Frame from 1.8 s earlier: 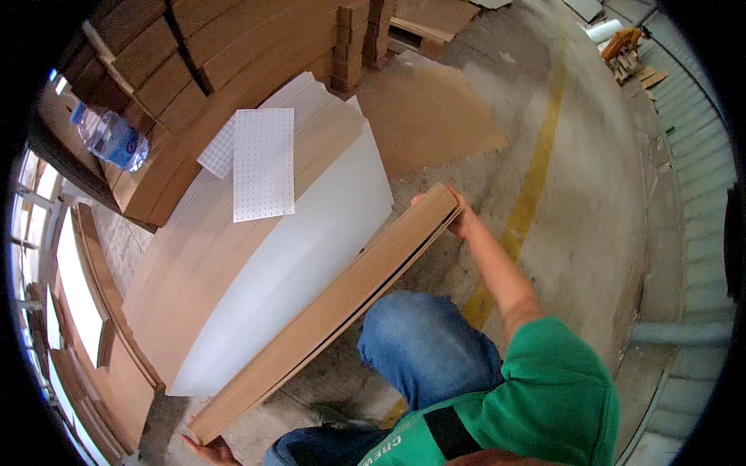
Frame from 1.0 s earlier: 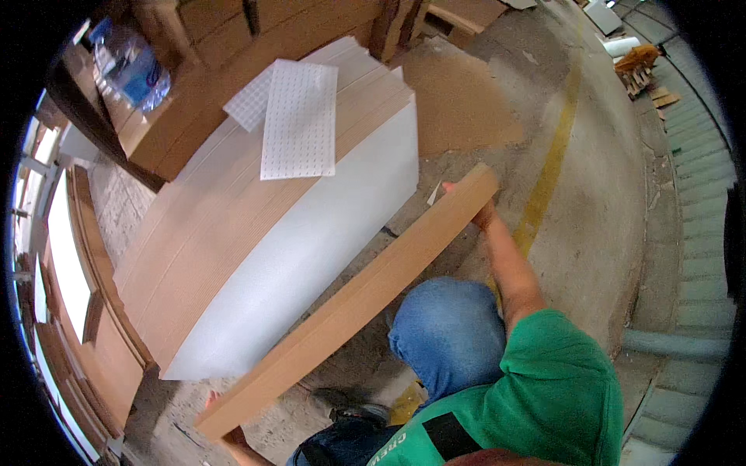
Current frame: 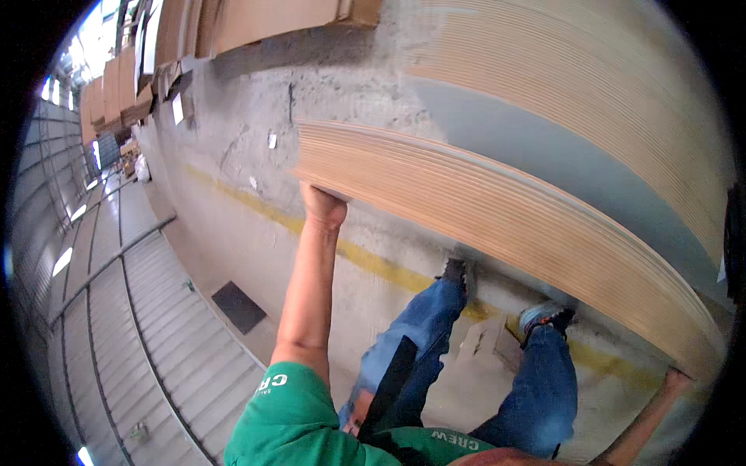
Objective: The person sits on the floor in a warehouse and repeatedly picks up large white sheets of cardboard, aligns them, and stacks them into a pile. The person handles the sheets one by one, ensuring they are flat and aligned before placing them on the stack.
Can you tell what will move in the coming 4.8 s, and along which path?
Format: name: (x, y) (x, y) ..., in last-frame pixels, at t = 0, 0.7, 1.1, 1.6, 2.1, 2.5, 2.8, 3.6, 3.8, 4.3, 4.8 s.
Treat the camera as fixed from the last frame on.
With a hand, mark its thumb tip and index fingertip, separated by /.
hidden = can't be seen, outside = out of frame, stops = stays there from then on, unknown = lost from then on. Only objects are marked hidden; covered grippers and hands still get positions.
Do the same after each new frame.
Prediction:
bundle of large white sheets: (519, 227) (273, 459) (206, 370) (143, 168) (109, 54) hidden hidden hidden hidden hidden hidden
left hand: (312, 158)/(330, 147) (151, 324)/(166, 312) (119, 310)/(143, 286) (111, 213)/(140, 193) (89, 161)/(118, 142) (84, 122)/(117, 109) (86, 94)/(120, 79) (172, 3)/outside outside outside outside

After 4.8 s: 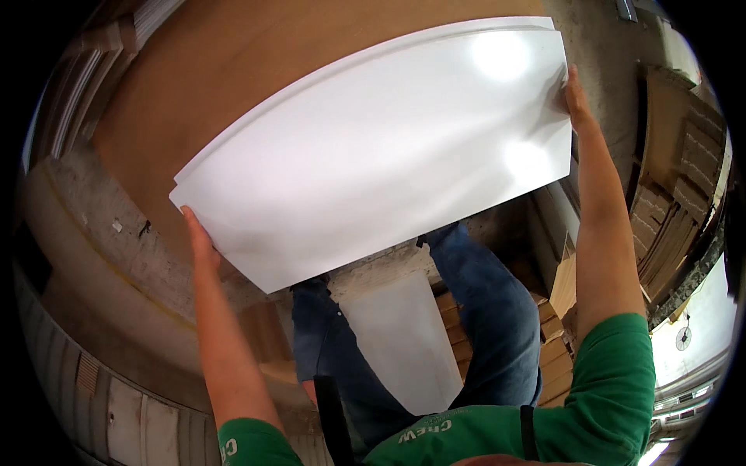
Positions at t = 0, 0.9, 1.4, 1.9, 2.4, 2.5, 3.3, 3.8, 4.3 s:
bundle of large white sheets: (382, 151) (397, 145) (378, 141) (370, 150) (394, 132) stops
left hand: (184, 209)/(199, 207) (347, 56)/(331, 68) (346, 50)/(325, 66) (268, 94)/(269, 80) (305, 454)/(300, 446) (288, 464)/(284, 457) (276, 439)/(261, 403) (439, 372)/(410, 360) (343, 281)/(349, 285)
right hand: (576, 75)/(571, 83) (474, 192)/(444, 189) (474, 188)/(443, 182) (466, 199)/(449, 202) (530, 287)/(512, 283) (546, 299)/(524, 296) (480, 367)/(476, 361) (564, 245)/(559, 244) (500, 40)/(503, 47)

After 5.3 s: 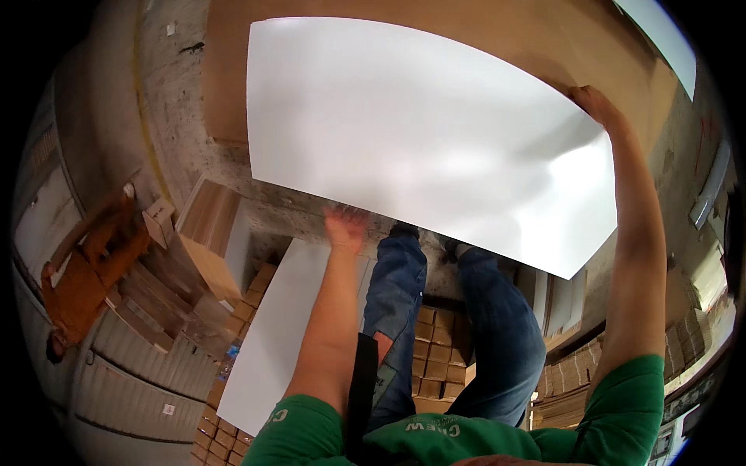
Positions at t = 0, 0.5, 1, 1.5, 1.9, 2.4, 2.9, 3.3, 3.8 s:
bundle of large white sheets: (437, 130) (446, 137) (432, 144) (432, 144) (408, 90) (410, 94) (407, 123) (425, 140) (425, 140)
left hand: (324, 202)/(345, 198) (286, 170)/(300, 159) (253, 194)/(258, 193) (592, 91)/(570, 80) (607, 113)/(583, 110) (600, 102)/(578, 98) (592, 111)/(572, 113) (542, 31)/(516, 29) (247, 173)/(253, 180)
right hand: (575, 95)/(574, 97) (591, 92)/(588, 97) (655, 148)/(648, 150) (581, 269)/(573, 260) (586, 252)/(576, 241) (588, 241)/(575, 234) (578, 246)/(566, 240) (585, 281)/(580, 270) (541, 76)/(538, 62)

